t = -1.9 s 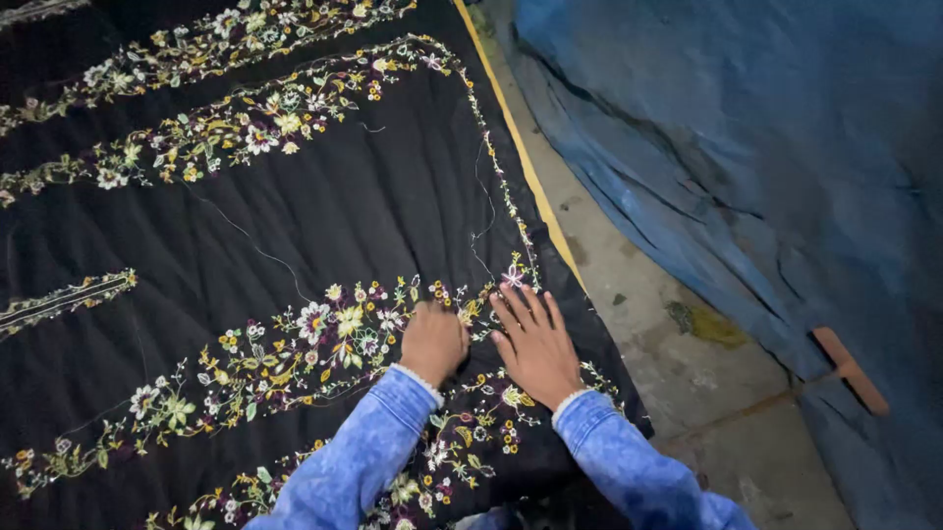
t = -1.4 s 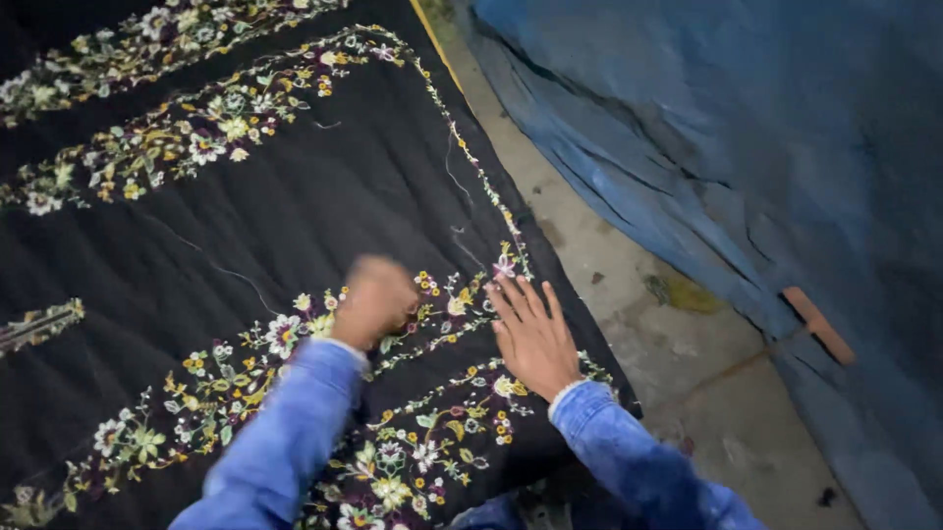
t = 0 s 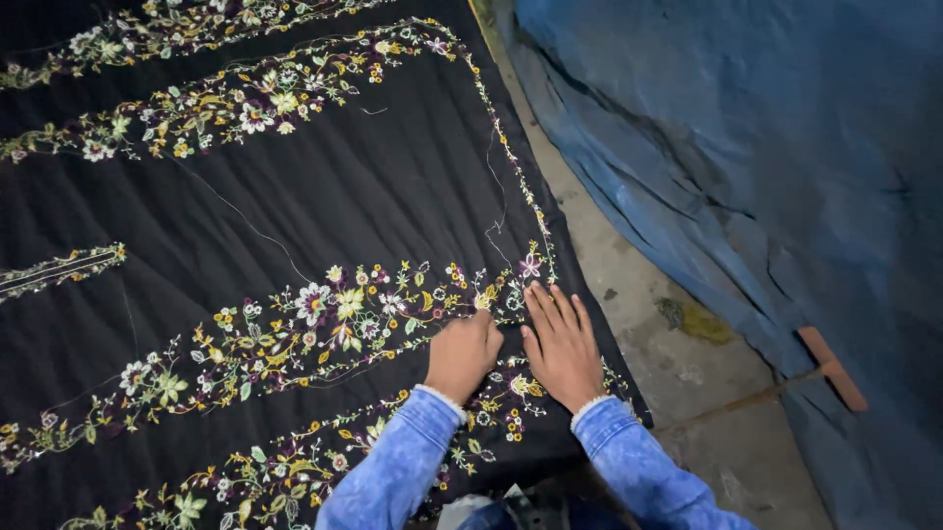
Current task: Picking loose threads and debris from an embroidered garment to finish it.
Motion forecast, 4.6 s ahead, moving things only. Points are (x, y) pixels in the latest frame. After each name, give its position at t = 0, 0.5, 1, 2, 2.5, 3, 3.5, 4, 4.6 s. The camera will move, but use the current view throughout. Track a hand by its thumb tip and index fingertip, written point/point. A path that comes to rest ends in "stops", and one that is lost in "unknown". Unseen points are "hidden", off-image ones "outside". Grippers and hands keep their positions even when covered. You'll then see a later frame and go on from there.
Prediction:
left hand: (495, 326)/(486, 333) (415, 296)/(406, 302) (458, 336)/(462, 329) (452, 343)/(451, 333) (447, 329)/(447, 328) (356, 364)/(361, 344) (381, 370)/(373, 357) (370, 374)/(371, 361) (357, 367)/(357, 365)
right hand: (524, 327)/(526, 290) (526, 328)/(526, 289) (526, 328)/(526, 291) (526, 326)/(527, 289) (526, 325)/(528, 290) (528, 326)/(530, 289) (484, 340)/(480, 307) (437, 354)/(435, 323) (435, 351)/(429, 320)

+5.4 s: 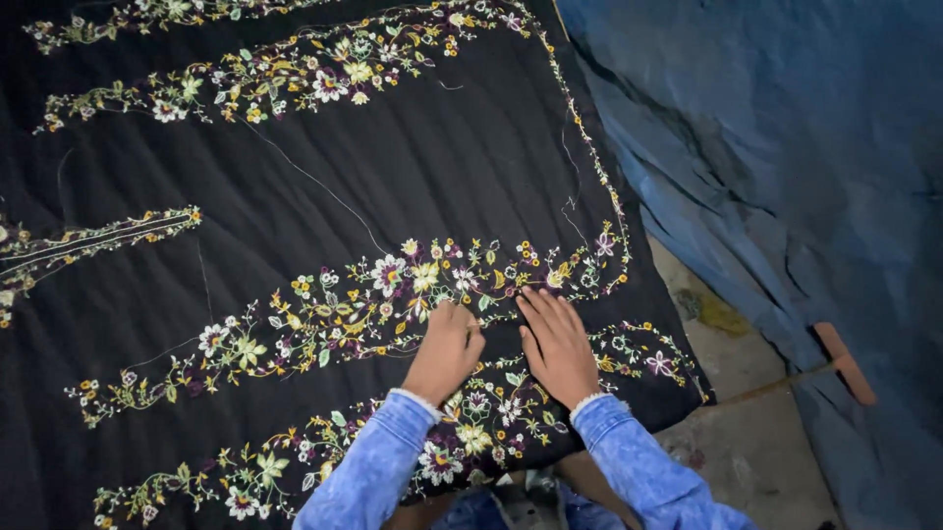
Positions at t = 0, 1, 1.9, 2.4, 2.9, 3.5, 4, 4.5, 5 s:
left hand: (478, 336)/(473, 331) (511, 319)/(515, 315) (507, 312)/(511, 310) (434, 308)/(435, 300) (420, 298)/(415, 298) (426, 281)/(426, 278) (435, 291)/(437, 289) (432, 303)/(425, 296) (373, 242)/(362, 242)
right hand: (521, 327)/(515, 298) (527, 329)/(528, 296) (531, 329)/(530, 296) (530, 331)/(529, 297) (529, 332)/(529, 298) (471, 313)/(474, 283) stops

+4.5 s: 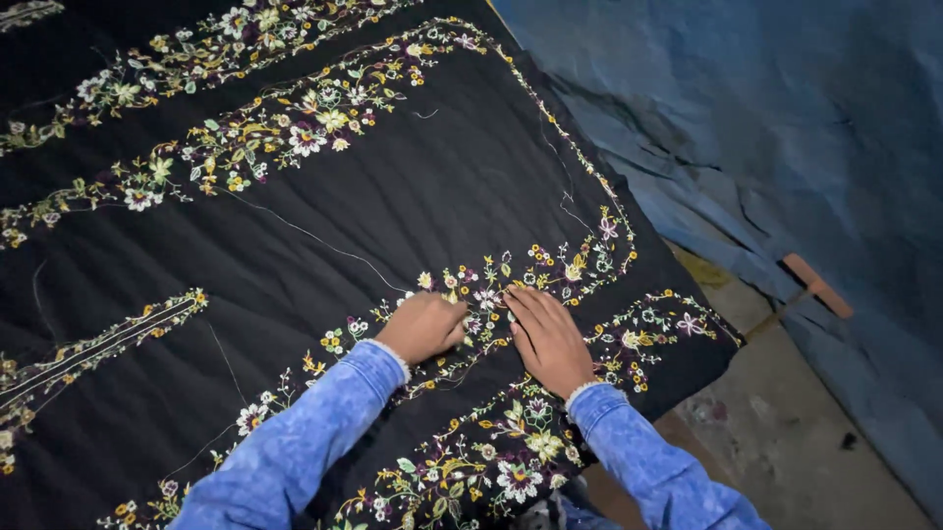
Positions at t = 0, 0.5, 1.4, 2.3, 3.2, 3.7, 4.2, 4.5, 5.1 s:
long loose white thread: (314, 237) (314, 237) (277, 242) (479, 399) (419, 291) (397, 267) (428, 271) (420, 279) (413, 268)
left hand: (464, 325)/(453, 320) (393, 280)/(382, 283) (343, 287)/(342, 283) (481, 413)/(490, 410) (432, 288)/(437, 292) (420, 298)/(416, 292) (435, 300)/(435, 296) (437, 315)/(433, 307) (449, 285)/(446, 286)

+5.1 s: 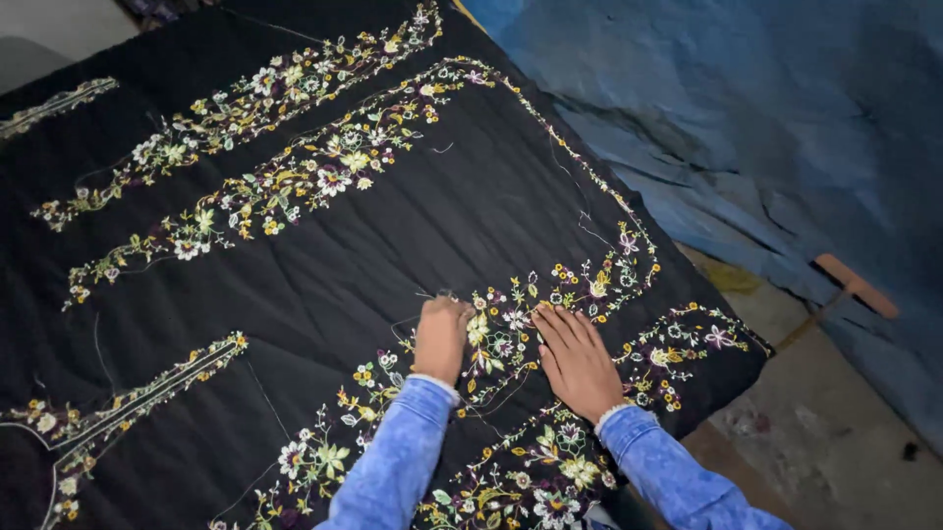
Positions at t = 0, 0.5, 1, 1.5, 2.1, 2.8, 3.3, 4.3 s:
left hand: (474, 310)/(471, 312) (486, 312)/(480, 324) (446, 313)/(448, 325) (487, 364)/(493, 362) (530, 384)/(518, 373) (541, 372)/(539, 381) (483, 447)/(493, 438) (503, 408)/(503, 403)
right hand: (541, 348)/(533, 315) (535, 337)/(524, 304) (520, 321)/(502, 294) (553, 344)/(538, 319) (568, 356)/(551, 329) (546, 365)/(540, 331) stops

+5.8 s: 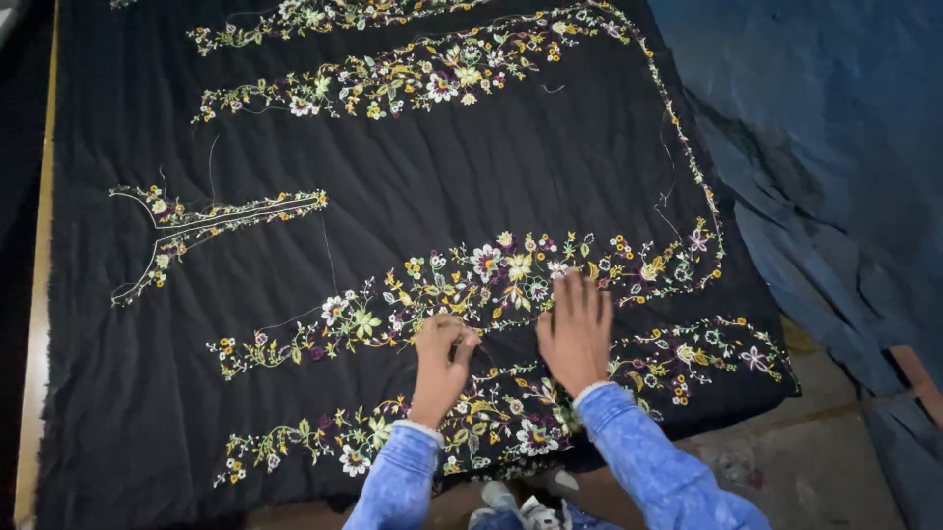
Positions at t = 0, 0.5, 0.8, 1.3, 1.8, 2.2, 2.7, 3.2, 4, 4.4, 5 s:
left hand: (479, 339)/(476, 342) (454, 350)/(463, 352) (437, 349)/(444, 353) (493, 328)/(491, 327) (422, 315)/(418, 329) (513, 315)/(516, 314) (533, 320)/(526, 318) (509, 311)/(503, 320) (513, 325)/(521, 323) (433, 348)/(445, 343) (479, 302)/(482, 304)
right hand: (544, 310)/(558, 276) (502, 317)/(517, 277) (507, 317)/(524, 277) (526, 328)/(538, 290) (533, 329)/(541, 290) (535, 330)/(544, 292) (539, 332)/(546, 294) (542, 337)/(548, 294) (547, 343)/(546, 293) (549, 332)/(555, 283) (508, 307)/(512, 271)

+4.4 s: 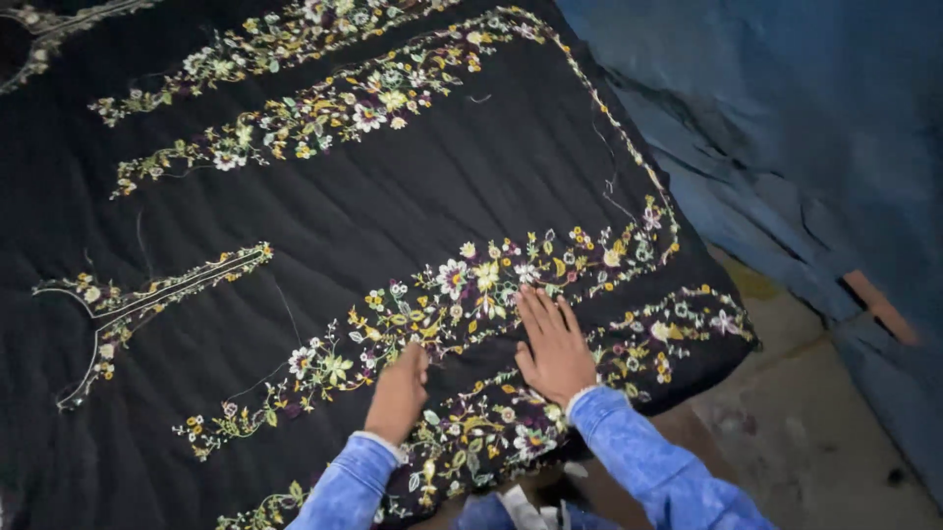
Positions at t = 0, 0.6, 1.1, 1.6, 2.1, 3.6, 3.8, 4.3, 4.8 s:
left hand: (409, 382)/(420, 374) (447, 325)/(449, 327) (449, 325)/(439, 314) (456, 326)/(450, 320) (443, 316)/(432, 323) (423, 316)/(426, 316) (444, 310)/(438, 316) (343, 326)/(342, 330) (329, 336)/(331, 343)
right hand: (520, 343)/(516, 293) (475, 326)/(471, 290) stops

